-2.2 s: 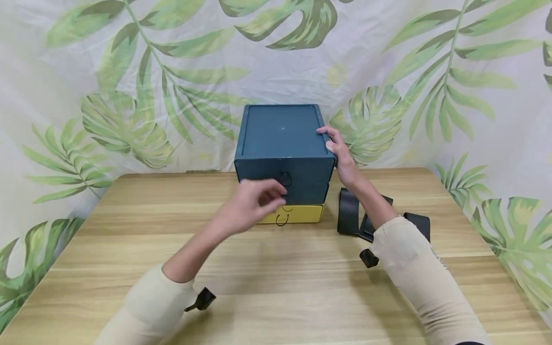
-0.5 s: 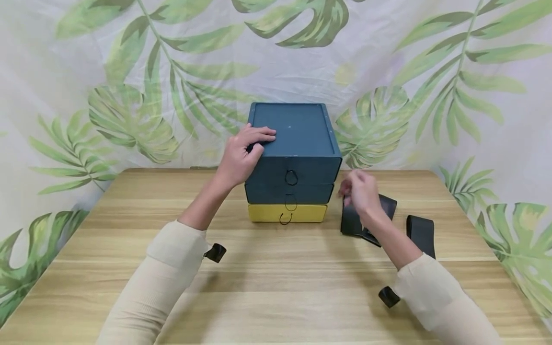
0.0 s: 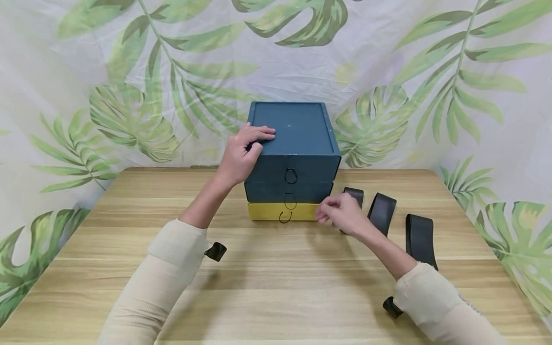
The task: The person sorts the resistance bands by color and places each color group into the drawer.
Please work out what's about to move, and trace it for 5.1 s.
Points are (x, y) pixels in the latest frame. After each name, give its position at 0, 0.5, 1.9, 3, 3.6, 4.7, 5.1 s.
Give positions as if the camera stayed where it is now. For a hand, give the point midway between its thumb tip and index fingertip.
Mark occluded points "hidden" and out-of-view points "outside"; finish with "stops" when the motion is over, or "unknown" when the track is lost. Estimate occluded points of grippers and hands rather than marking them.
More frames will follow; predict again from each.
yellow drawer: (286, 212) (285, 212) (287, 235) stops
black resistance band: (354, 198) (354, 198) (354, 198) (352, 213) (352, 201) (328, 200) (310, 210)
right hand: (305, 210) (273, 223) (315, 231) (341, 190) (345, 177) (328, 180) (309, 189)

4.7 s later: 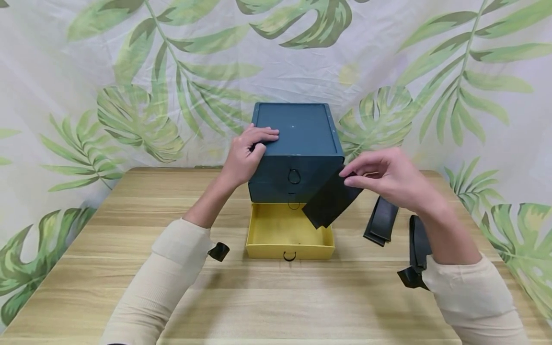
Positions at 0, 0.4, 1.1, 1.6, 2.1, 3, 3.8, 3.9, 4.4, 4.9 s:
black resistance band: (332, 199) (314, 210) (281, 212) (262, 225) (282, 235) (287, 236) stops
right hand: (332, 181) (312, 189) (275, 194) (254, 210) (282, 226) (321, 211) (375, 189) (375, 190) (374, 194) (374, 195)

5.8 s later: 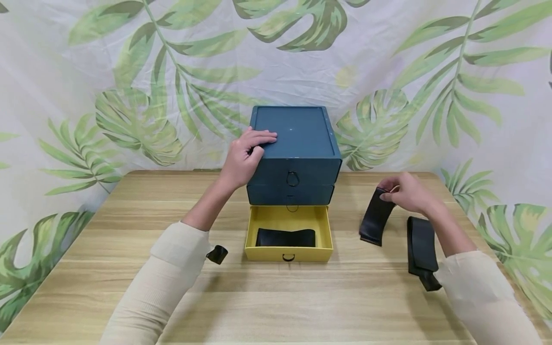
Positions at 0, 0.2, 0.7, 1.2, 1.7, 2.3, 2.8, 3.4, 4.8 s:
black resistance band: (376, 217) (370, 210) (355, 196) (337, 194) (305, 207) (269, 215) (265, 227) (278, 233) (281, 234)
right hand: (368, 194) (362, 189) (350, 173) (340, 172) (298, 187) (261, 198) (253, 211) (285, 226) (403, 213)

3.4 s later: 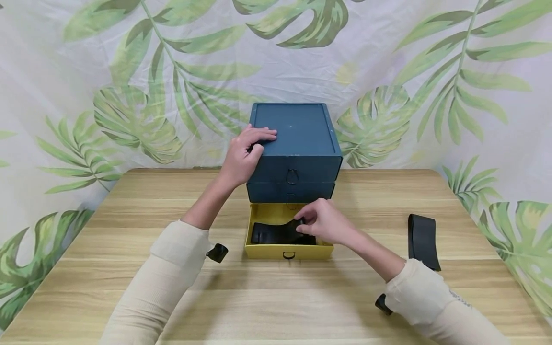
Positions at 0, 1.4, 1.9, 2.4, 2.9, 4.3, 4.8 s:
black resistance band: (423, 242) (423, 245) (406, 235) (369, 208) (335, 208) (277, 231) (284, 232)
right hand: (286, 225) (404, 210) (389, 204) (360, 183) (330, 179) (280, 219) (294, 225)

